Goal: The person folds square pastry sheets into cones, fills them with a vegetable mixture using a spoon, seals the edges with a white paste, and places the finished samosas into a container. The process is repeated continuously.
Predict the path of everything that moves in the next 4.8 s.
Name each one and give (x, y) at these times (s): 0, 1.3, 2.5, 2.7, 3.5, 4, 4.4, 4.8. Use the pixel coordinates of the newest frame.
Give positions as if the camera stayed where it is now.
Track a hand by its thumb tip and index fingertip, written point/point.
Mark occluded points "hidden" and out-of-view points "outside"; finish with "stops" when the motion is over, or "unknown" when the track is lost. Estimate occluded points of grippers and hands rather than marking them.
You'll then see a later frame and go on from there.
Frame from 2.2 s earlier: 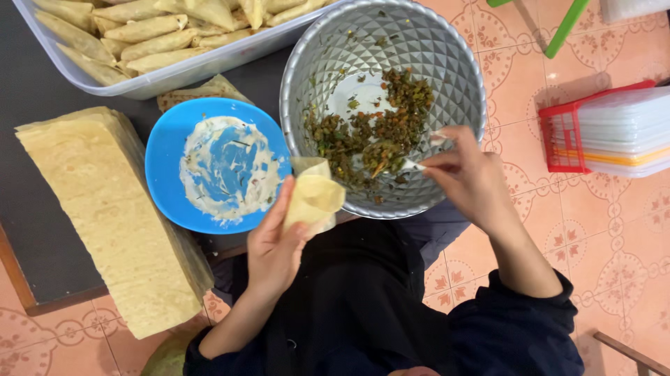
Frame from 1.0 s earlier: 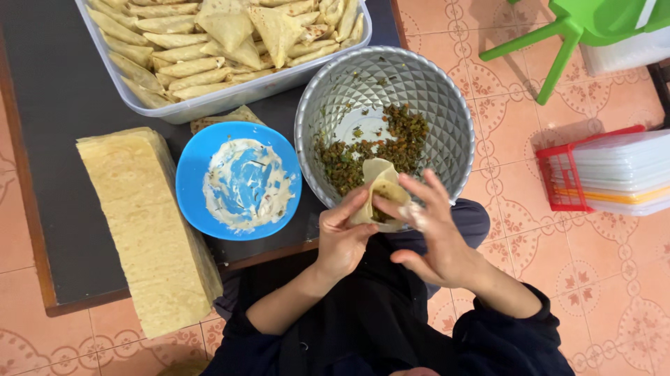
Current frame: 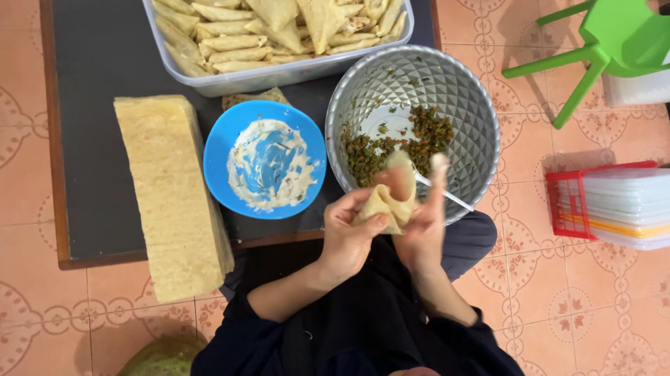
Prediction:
pastry sheet folded into a samosa: (385, 204) (341, 211) (356, 239) (356, 236) (373, 235) (370, 245) (352, 237) (359, 216)
left hand: (385, 216)/(382, 189) (326, 222)/(341, 212) (328, 225)/(357, 205) (326, 216)/(359, 201) (336, 246)/(366, 213) (338, 238)/(369, 228) (329, 202)/(358, 211) (351, 232)/(350, 201)
right hand: (418, 215)/(440, 168) (389, 231)/(393, 222) (403, 224)/(369, 230) (426, 212)/(395, 202) (373, 245)/(422, 205) (389, 250)/(441, 214) (375, 235)/(390, 202) (369, 236)/(388, 178)

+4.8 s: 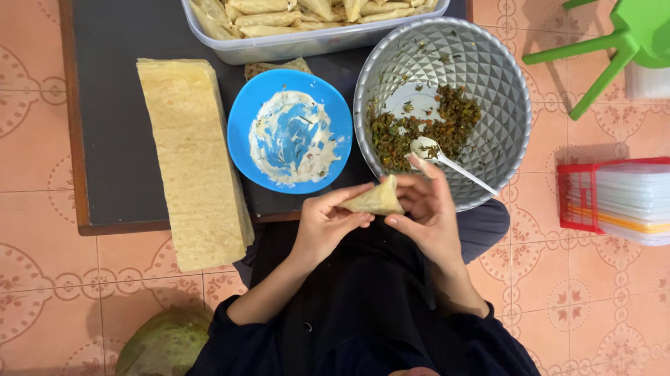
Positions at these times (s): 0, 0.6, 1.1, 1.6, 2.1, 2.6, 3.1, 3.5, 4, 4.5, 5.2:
pastry sheet folded into a samosa: (377, 198) outside (344, 6) stops
pastry sheet folded into a samosa: hidden (183, 166) (183, 166) (183, 166) (187, 176) (174, 41) (298, 286) (371, 247) (409, 209) (416, 229) (393, 209)
left hand: (368, 214)/(369, 183) (228, 249)/(219, 243) (210, 253)/(162, 230) (207, 263)/(160, 235) (221, 261)/(161, 240) (212, 249)/(200, 226) (316, 276)/(325, 253) (342, 244)/(361, 222) (369, 222)/(369, 202) (370, 214)/(383, 183) (360, 197)/(381, 192)
right hand: (387, 218)/(412, 159) outside (233, 235)/(184, 221) (230, 266)/(187, 232) (225, 233)/(196, 216) (244, 49)/(208, 44) (314, 274)/(287, 256) (402, 217)/(410, 177) (416, 230)/(450, 149) (408, 228)/(461, 171) (411, 200)/(452, 173)

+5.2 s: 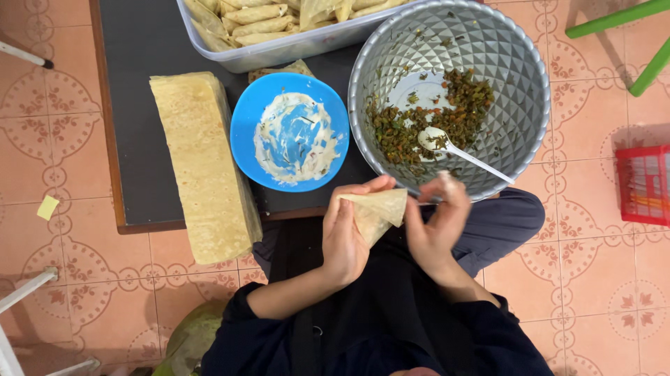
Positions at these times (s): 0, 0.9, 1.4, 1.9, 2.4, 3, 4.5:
white plastic spoon: (457, 151) (457, 151) (473, 135) (501, 98) (460, 163) (446, 169) (454, 154)
pastry sheet folded into a samosa: (377, 211) (405, 245) (351, 198) (349, 193) (368, 184) (413, 167) (395, 192)
left hand: (345, 199)/(366, 192) (376, 271)/(395, 224) (338, 232)/(329, 182) (336, 223)/(329, 177) (349, 208)/(349, 166) (398, 188)/(393, 146) (383, 201)/(391, 178)
right hand: (404, 199)/(444, 169) (427, 227)/(439, 187) (497, 135)/(497, 115) (521, 104)/(514, 85) (492, 163)/(492, 140) (491, 183)/(495, 188) (437, 245)/(460, 211)

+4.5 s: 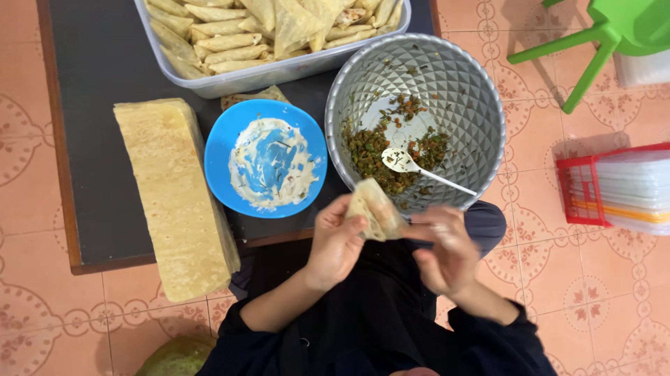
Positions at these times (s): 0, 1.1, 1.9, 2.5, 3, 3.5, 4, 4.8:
pastry sheet folded into a samosa: (374, 210) (362, 251) (265, 234) (242, 235) (298, 240) (311, 248) (349, 262) (332, 246)
left hand: (362, 219)/(368, 197) (369, 239)/(359, 183) (258, 250)/(266, 237) (240, 247)/(252, 238) (293, 253)/(304, 244) (298, 254)/(305, 224) (317, 287)/(352, 261) (315, 221)/(326, 244)
right hand: (415, 258)/(435, 225) (384, 210)/(416, 168) (322, 252)/(284, 227) (304, 219)/(299, 190) (340, 211)/(315, 221) (340, 275)/(335, 199) (352, 239)/(327, 218) (351, 242)/(371, 199)

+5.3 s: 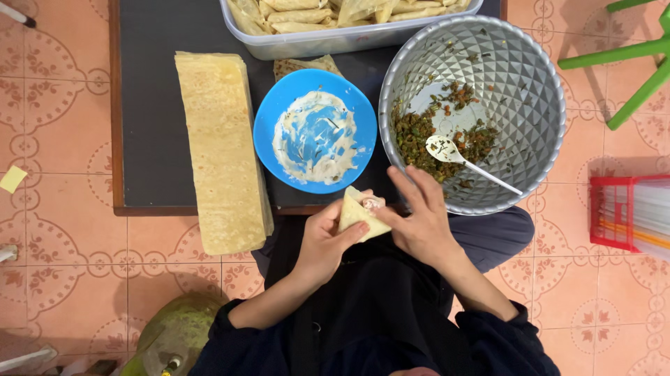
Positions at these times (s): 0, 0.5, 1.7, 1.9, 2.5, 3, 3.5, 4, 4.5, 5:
pastry sheet folded into a samosa: (361, 215) (363, 219) (376, 255) (374, 249) (365, 220) (362, 221) outside (372, 3) stops
pastry sheet folded into a cone: hidden hidden hidden hidden hidden hidden (225, 153) (225, 153) (230, 162) (269, 75)
left hand: (366, 226)/(367, 193) (365, 229)/(372, 202) (381, 268)/(399, 229) (383, 260)/(398, 222) (367, 211)/(365, 206) (365, 215)/(359, 206) (244, 229)/(231, 221) (255, 261)/(215, 227) (236, 244)/(193, 222) (223, 238)/(209, 224)
right hand: (396, 205)/(386, 206) (399, 218)/(376, 209) (382, 260)/(394, 212) (379, 250)/(400, 207) (390, 228)/(407, 194) (381, 216)/(386, 189) outside (258, 247)/(233, 231) (251, 245)/(232, 237) (341, 149)/(328, 119)

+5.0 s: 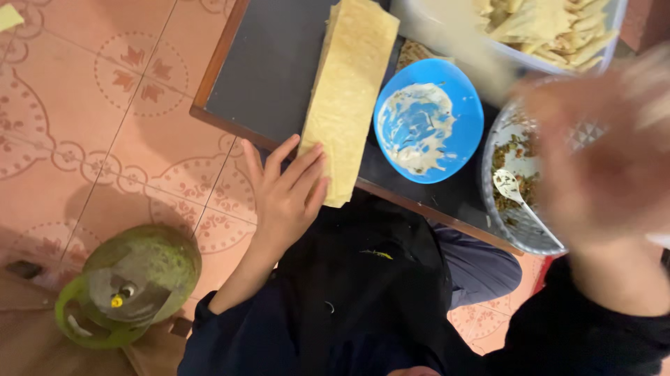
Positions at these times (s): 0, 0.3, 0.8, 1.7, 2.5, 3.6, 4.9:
white plastic spoon: (522, 204) (522, 204) (522, 204) (522, 204) (522, 204) (550, 160) (592, 234)
pastry sheet folded into a cone: (461, 40) (413, 230) (484, 245) (493, 246) (512, 233) (445, 195) (534, 208)
left hand: (325, 174)/(323, 154) (389, 228)/(396, 196) (468, 237)/(481, 222) (507, 230)/(530, 203) (521, 210)/(535, 214) (444, 218)/(452, 168) (534, 229)/(543, 182)
right hand: (529, 137)/(551, 103) (469, 211)/(492, 181) (549, 232)/(601, 211) (506, 244)/(536, 212) (543, 257)/(609, 258) (577, 168)/(586, 152) (643, 267)/outside

